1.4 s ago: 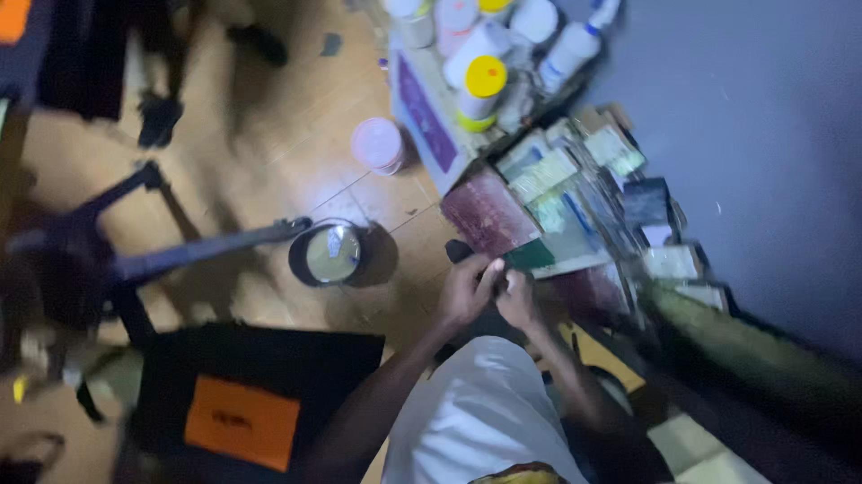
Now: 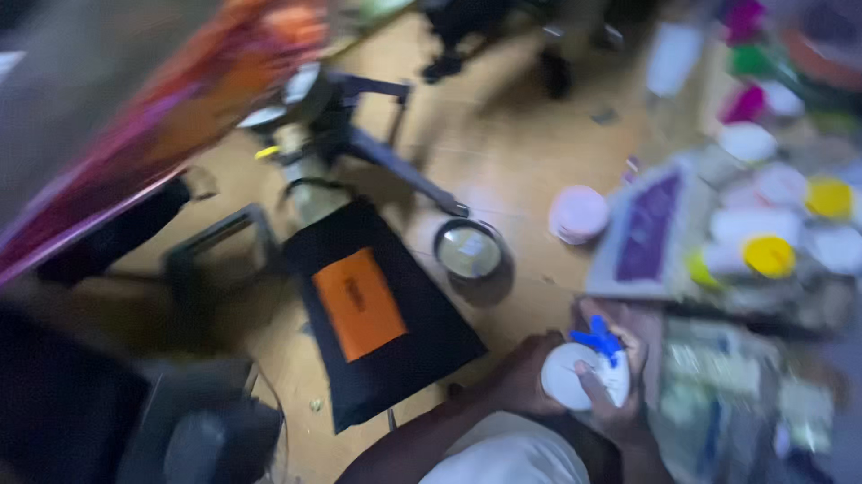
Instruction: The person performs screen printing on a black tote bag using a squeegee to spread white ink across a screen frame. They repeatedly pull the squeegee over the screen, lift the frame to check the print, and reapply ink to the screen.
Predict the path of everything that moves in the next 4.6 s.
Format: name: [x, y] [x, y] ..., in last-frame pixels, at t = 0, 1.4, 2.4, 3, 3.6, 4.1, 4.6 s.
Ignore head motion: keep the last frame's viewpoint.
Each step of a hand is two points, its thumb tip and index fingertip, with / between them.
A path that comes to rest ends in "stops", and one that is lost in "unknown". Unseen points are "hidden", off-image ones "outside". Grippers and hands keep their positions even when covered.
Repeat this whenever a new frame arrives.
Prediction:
white spray bottle with blue trigger: [583, 374] [498, 375] [471, 382] [512, 342] [463, 383] [390, 404] [525, 409]
taped wooden screen frame: [148, 121] [148, 121] [148, 121] [148, 121] [148, 121] [113, 134] [276, 116]
left hand: [587, 395]/[590, 357] [359, 389]/[367, 388] [318, 366]/[328, 363] [119, 394]/[159, 372] outside [99, 328]/outside [483, 331]/[488, 306]
right hand: [593, 367]/[613, 345] [562, 386]/[562, 330] [482, 320]/[477, 297] [621, 324]/[642, 264] [479, 341]/[480, 302] [456, 327]/[448, 310] [520, 380]/[531, 396]

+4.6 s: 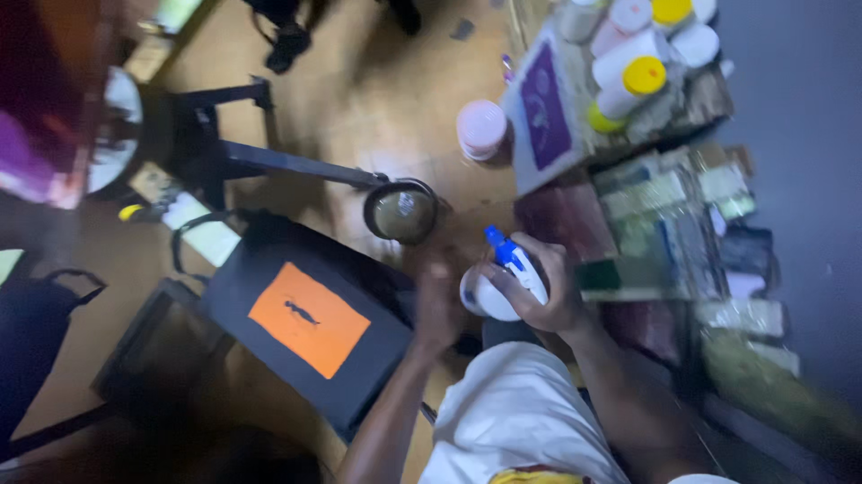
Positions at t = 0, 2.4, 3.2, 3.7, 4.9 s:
white spray bottle with blue trigger: [498, 286] hidden [572, 204] stops
wooden screen frame with white ink: hidden [66, 243] [277, 333] [320, 289] [296, 304]
gray squeegee: outside outside outside [128, 288] [203, 374]
left hand: [433, 250]/[428, 227] [393, 340]/[348, 337] [303, 456]/[316, 446] [300, 448]/[320, 439] [303, 450]/[328, 441]
right hand: [485, 270]/[502, 279] [366, 29]/[367, 26] [453, 267]/[452, 254] [233, 257]/[225, 249] [288, 305]/[278, 299]

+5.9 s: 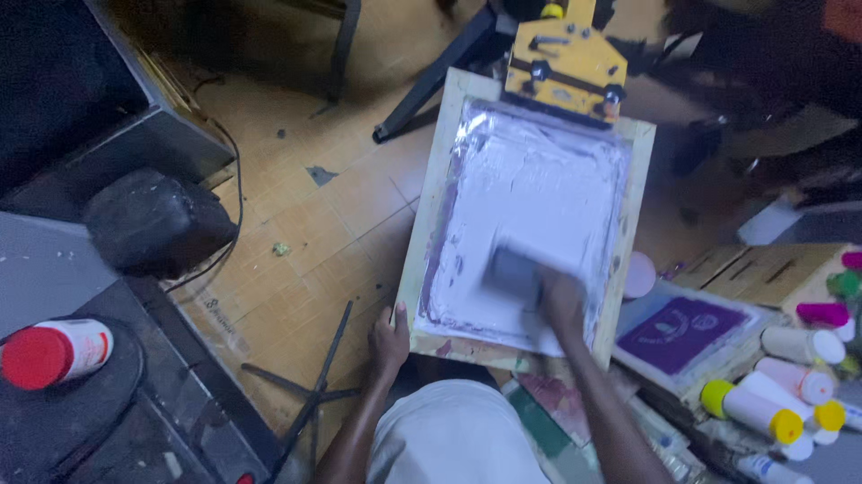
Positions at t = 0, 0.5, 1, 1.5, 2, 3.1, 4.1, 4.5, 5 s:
gray squeegee: [536, 276] [536, 159] [519, 250] [541, 206] [504, 291] [540, 318] [536, 302] [561, 254] [560, 151]
left hand: [398, 300]/[400, 317] [403, 305]/[404, 323] [405, 306]/[405, 319] [406, 304]/[405, 319] [403, 307]/[403, 321] [401, 302]/[401, 319] [401, 299]/[398, 314] [400, 312]/[401, 318] [405, 326]/[414, 345]
right hand: [553, 282]/[547, 270] [544, 174]/[536, 162] [517, 260]/[510, 241] [549, 217]/[546, 210] [504, 300]/[497, 283] [537, 321]/[528, 305] [535, 309]/[527, 291] [574, 269]/[560, 248] [561, 161]/[553, 149]

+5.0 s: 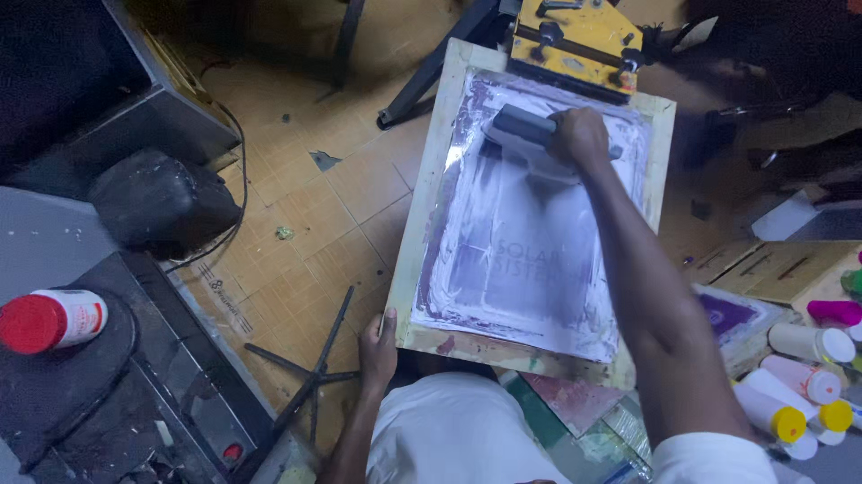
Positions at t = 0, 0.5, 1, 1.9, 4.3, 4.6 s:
wooden screen frame with white ink: [532, 215] [537, 211] [530, 216] [537, 218] hidden [591, 140]
gray squeegee: [552, 134] [517, 322] [616, 193] [585, 141] hidden hidden
black tote bag with orange print: hidden hidden hidden hidden [421, 318] [333, 268]
left hand: [387, 309]/[397, 328] [390, 313]/[398, 332] [392, 317]/[401, 333] [395, 316]/[404, 323] [330, 255]/[311, 233] [233, 213]/[242, 221]
right hand: [554, 145]/[546, 132] [530, 330]/[527, 305] [630, 187]/[633, 191] [598, 162]/[595, 144] unknown

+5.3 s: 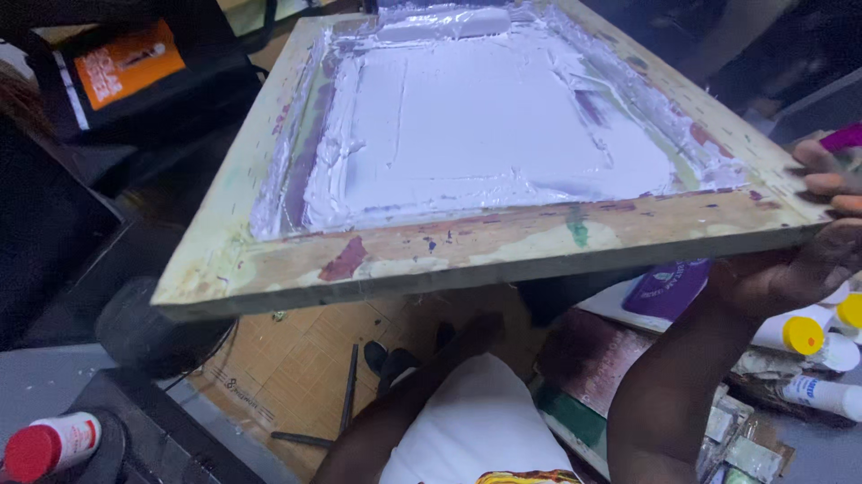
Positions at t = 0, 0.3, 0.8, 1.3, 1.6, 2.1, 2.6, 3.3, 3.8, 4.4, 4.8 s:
wooden screen frame with white ink: [485, 141] [521, 158] [480, 196] [462, 221] [463, 223] [452, 215] [449, 205] [457, 208] [459, 201] [451, 210] [453, 206]
gray squeegee: [444, 8] [444, 8] [444, 8] [444, 8] [361, 83] [346, 162] [403, 288] [463, 288] [458, 257] [303, 147] [385, 299]
left hand: [504, 333]/[502, 325] [489, 323]/[485, 305] [346, 313]/[367, 307] [366, 318]/[368, 330] [364, 320]/[369, 331] [358, 321]/[373, 340] stops
right hand: [853, 235]/[836, 207] [850, 262]/[837, 254] [674, 311]/[669, 286] [541, 194]/[536, 195] [453, 96]/[448, 85] [453, 191]/[439, 173] [459, 309]/[446, 296] [488, 327]/[481, 296] [497, 291]/[479, 277] [435, 164]/[425, 164] [434, 334]/[429, 305]

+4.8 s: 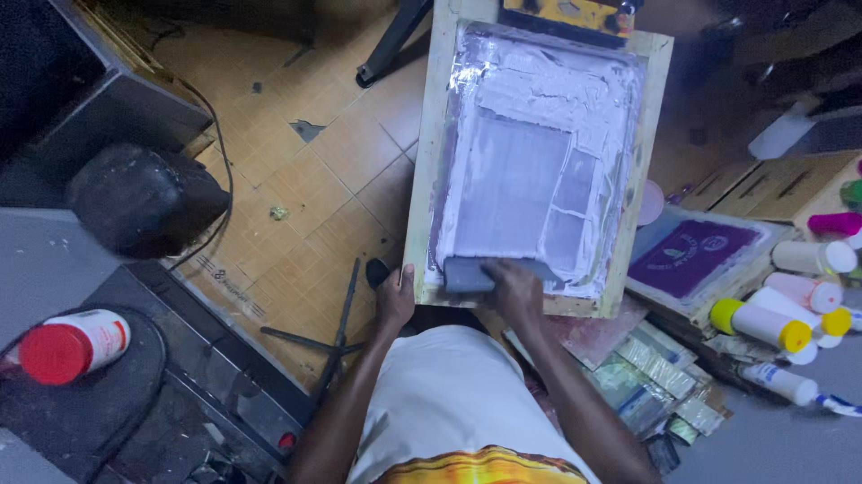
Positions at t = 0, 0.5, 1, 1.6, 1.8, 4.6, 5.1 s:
gray squeegee: [501, 276] [554, 128] [541, 308] [626, 181] [617, 300] hidden hidden
left hand: [408, 264]/[411, 280] [411, 277]/[417, 296] [409, 282]/[418, 299] [409, 288]/[419, 297] [408, 285]/[419, 291] [391, 266]/[385, 254] [517, 294]/[521, 274]
right hand: [486, 293]/[485, 262] [561, 114]/[553, 99] [520, 309]/[518, 270] [587, 170]/[574, 157] [578, 284]/[563, 263] unknown

